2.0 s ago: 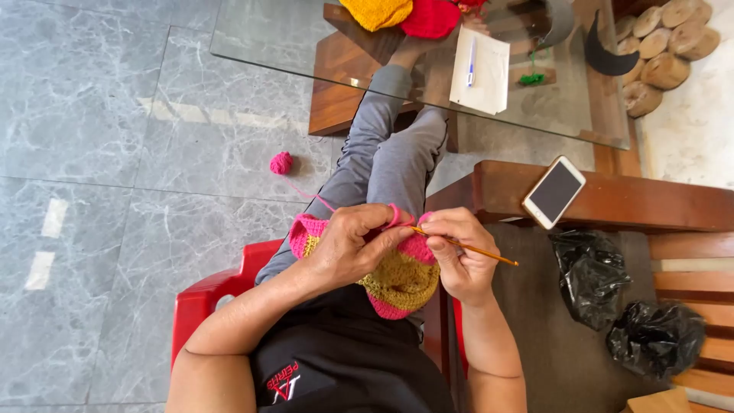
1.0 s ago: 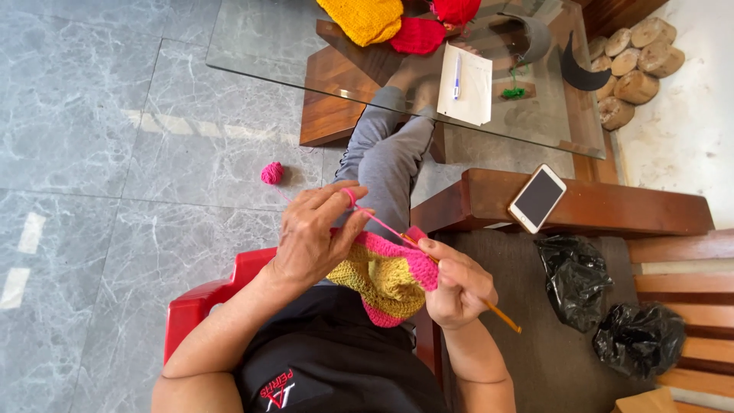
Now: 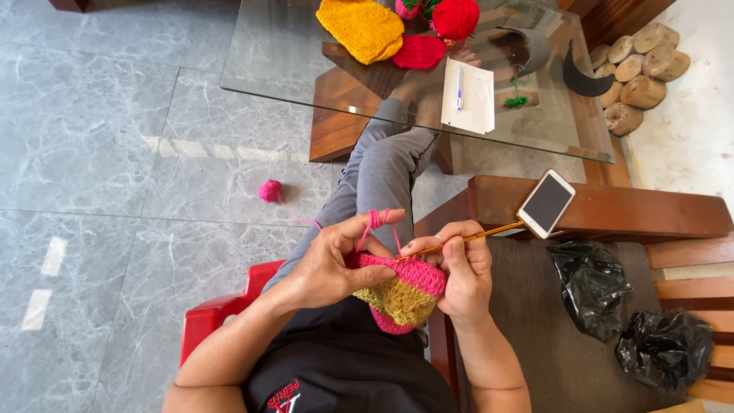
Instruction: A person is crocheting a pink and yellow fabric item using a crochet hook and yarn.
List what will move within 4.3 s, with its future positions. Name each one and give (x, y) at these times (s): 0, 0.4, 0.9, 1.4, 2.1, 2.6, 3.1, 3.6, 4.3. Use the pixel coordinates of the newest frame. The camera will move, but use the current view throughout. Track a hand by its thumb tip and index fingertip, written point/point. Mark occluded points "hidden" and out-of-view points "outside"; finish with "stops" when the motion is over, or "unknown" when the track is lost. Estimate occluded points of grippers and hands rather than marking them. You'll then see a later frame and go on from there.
orange-gold crochet hook: (461, 241) (450, 257) (458, 244) (413, 282) (442, 266) (424, 274) (431, 280) (456, 278) (452, 303)
left hand: (399, 280)/(404, 214) (401, 279)/(405, 210) (392, 275)/(403, 222) (396, 264)/(392, 210) (397, 272)/(397, 238) (393, 257)/(353, 179) (394, 274)/(362, 181) (391, 275)/(381, 197) (377, 265)/(387, 214)
right hand: (457, 237)/(444, 237) (429, 254)/(424, 250) (445, 242)/(435, 245) (411, 271)/(391, 258) (418, 263)/(416, 259) (411, 281)/(405, 265) (427, 293)/(415, 277) (471, 283)/(448, 274) (452, 303)/(446, 292)

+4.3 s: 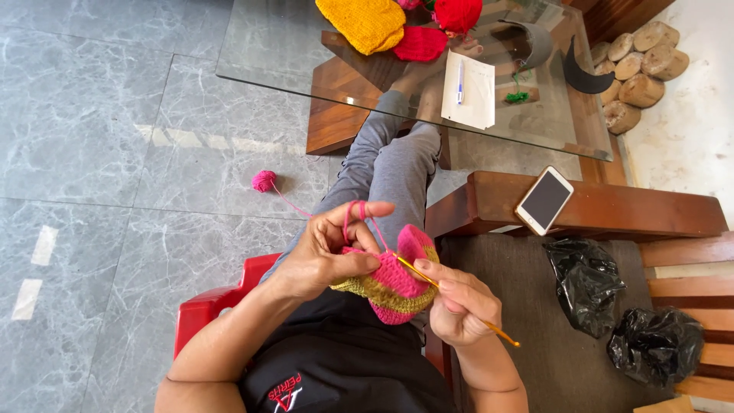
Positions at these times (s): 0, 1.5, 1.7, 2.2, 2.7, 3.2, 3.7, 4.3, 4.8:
orange-gold crochet hook: (454, 299) (470, 247) (460, 258) (446, 267) (454, 257) (458, 276) (428, 286) (440, 264) (459, 254)
pink and yellow crocheted piece: (392, 281) (408, 282) (405, 280) (401, 282) (400, 283) (400, 283) (391, 282) (398, 282) (392, 277)
left hand: (379, 260)/(390, 209) (358, 270)/(384, 186) (400, 271)/(359, 171) (399, 270)/(372, 172) (394, 280)/(395, 198) (392, 274)/(397, 208) (393, 267)/(393, 206) (398, 274)/(401, 239) (356, 222)/(341, 253)
right hand: (455, 299)/(448, 288) (491, 240)/(472, 240) (471, 255)/(463, 257) (437, 266)/(431, 261) (474, 261)/(457, 257) (464, 266)/(456, 262) (416, 303)/(422, 280) (454, 268)/(434, 263) (476, 248)/(456, 251)

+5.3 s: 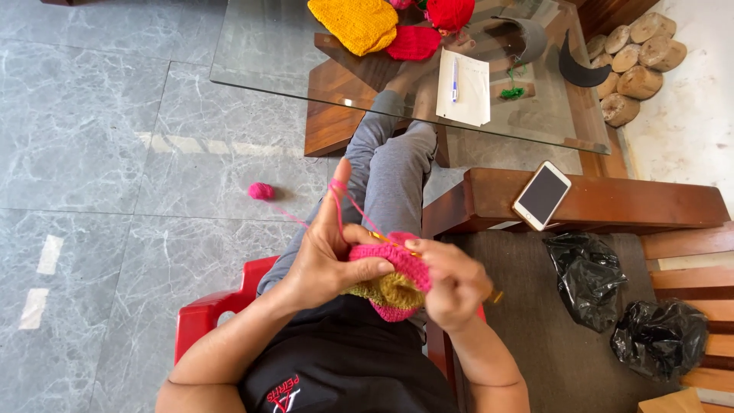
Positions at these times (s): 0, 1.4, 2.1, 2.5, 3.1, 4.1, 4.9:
orange-gold crochet hook: (434, 264) (430, 277) (408, 282) (428, 296) (443, 303) (452, 250) (421, 262)
left hand: (387, 267)/(339, 166) (388, 278)/(380, 201) (395, 274)/(379, 194) (373, 261)/(384, 218) (379, 273)/(389, 224) (357, 252)/(366, 249) (392, 272)/(393, 205)
right hand: (439, 265)/(420, 256) (433, 286)/(428, 274) (400, 291)/(402, 288) (426, 304)/(429, 292) (448, 304)/(443, 300) (460, 244)/(448, 247) (424, 272)/(420, 269)

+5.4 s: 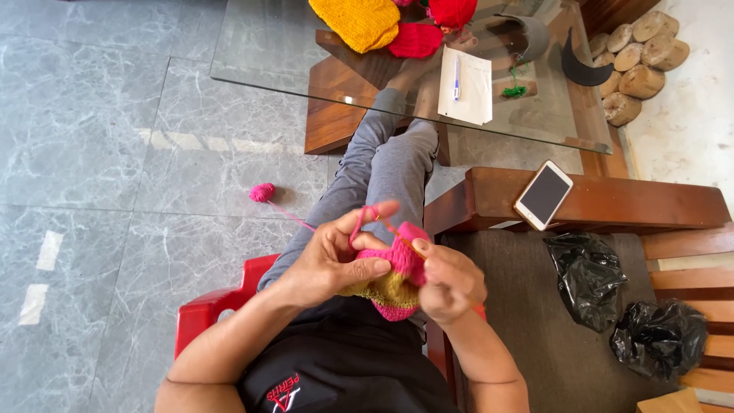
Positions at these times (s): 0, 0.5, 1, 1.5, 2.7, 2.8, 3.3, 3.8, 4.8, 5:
orange-gold crochet hook: (425, 260) (446, 262) (412, 294) (400, 268) (400, 269) (399, 259) (454, 273) (450, 243) (407, 262) (426, 282)
small pink yarn ball: (263, 193) (263, 193) (263, 193) (263, 193) (263, 193) (263, 193) (263, 193) (263, 193) (256, 182) (253, 180)
left hand: (389, 267)/(393, 205) (382, 282)/(402, 237) (378, 248)/(385, 228) (389, 254)/(387, 205) (390, 270)/(367, 189) (387, 269)/(369, 190) (378, 255)/(386, 217) (368, 227)/(367, 230) (386, 263)/(353, 174) (379, 263)/(361, 174)
right hand: (429, 266)/(423, 264) (457, 258)/(441, 259) (405, 286)/(406, 282) (393, 273)/(391, 272) (403, 264)/(389, 266) (391, 271)/(393, 265) (462, 275)/(453, 264) (472, 238)/(454, 239) (408, 275)/(405, 266) (424, 291)/(419, 280)

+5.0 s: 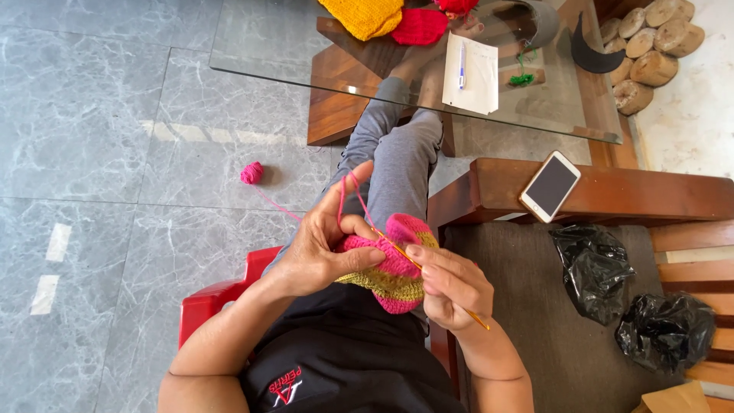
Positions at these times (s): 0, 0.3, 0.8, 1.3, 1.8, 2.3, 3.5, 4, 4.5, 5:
orange-gold crochet hook: (429, 276) (439, 289) (429, 284) (440, 300) (440, 290) (431, 299) (445, 244) (429, 243) (454, 249) (397, 258)
left hand: (381, 257)/(363, 166) (369, 260)/(370, 175) (381, 257)/(376, 182) (359, 249)/(377, 185) (368, 263)/(390, 206) (363, 254)/(384, 202) (391, 264)/(380, 182) (384, 252)/(381, 183) (381, 254)/(384, 196) (385, 250)/(378, 187)
right hand: (427, 286)/(422, 275) (435, 295)/(432, 281) (425, 290)/(427, 282) (441, 306)/(439, 297) (447, 294)/(442, 292) (429, 298)/(430, 296) (454, 245)/(439, 241) (434, 247)/(425, 238) (468, 246)/(453, 246) (387, 265)/(391, 263)

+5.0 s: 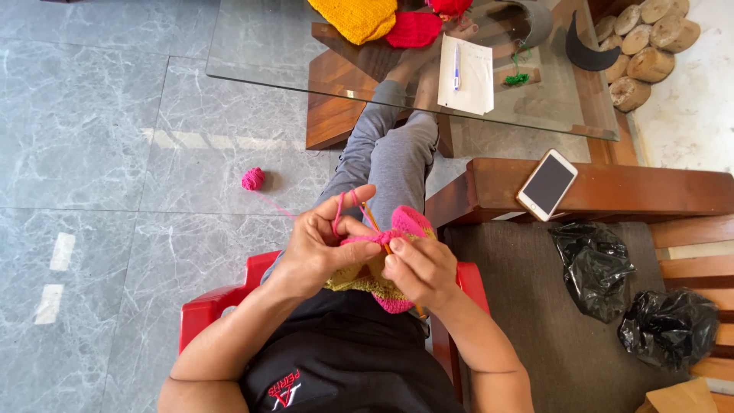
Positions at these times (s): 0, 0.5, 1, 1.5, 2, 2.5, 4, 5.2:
orange-gold crochet hook: (393, 258) (437, 257) (434, 253) (433, 261) (437, 252) (406, 261) (409, 257) (414, 251)
pink and yellow crocheted piece: (381, 264) (389, 268) (398, 265) (405, 262) (388, 270) (387, 266) (394, 249) (379, 270)
small pink yarn ball: (253, 179) (253, 179) (253, 179) (282, 175) (269, 201) (257, 202) stops
left hand: (380, 250)/(372, 188) (385, 259)/(384, 223) (390, 257)/(388, 244) (369, 269)/(379, 187) (340, 257)/(362, 179) (385, 254)/(330, 167) (378, 257)/(359, 178) (386, 259)/(339, 174)
right hand: (384, 265)/(387, 263) (444, 258)/(406, 250) (430, 252)/(422, 247) (435, 259)/(424, 255) (452, 245)/(442, 244) (400, 263)/(401, 256) (403, 266)/(399, 255) (423, 255)/(418, 248)

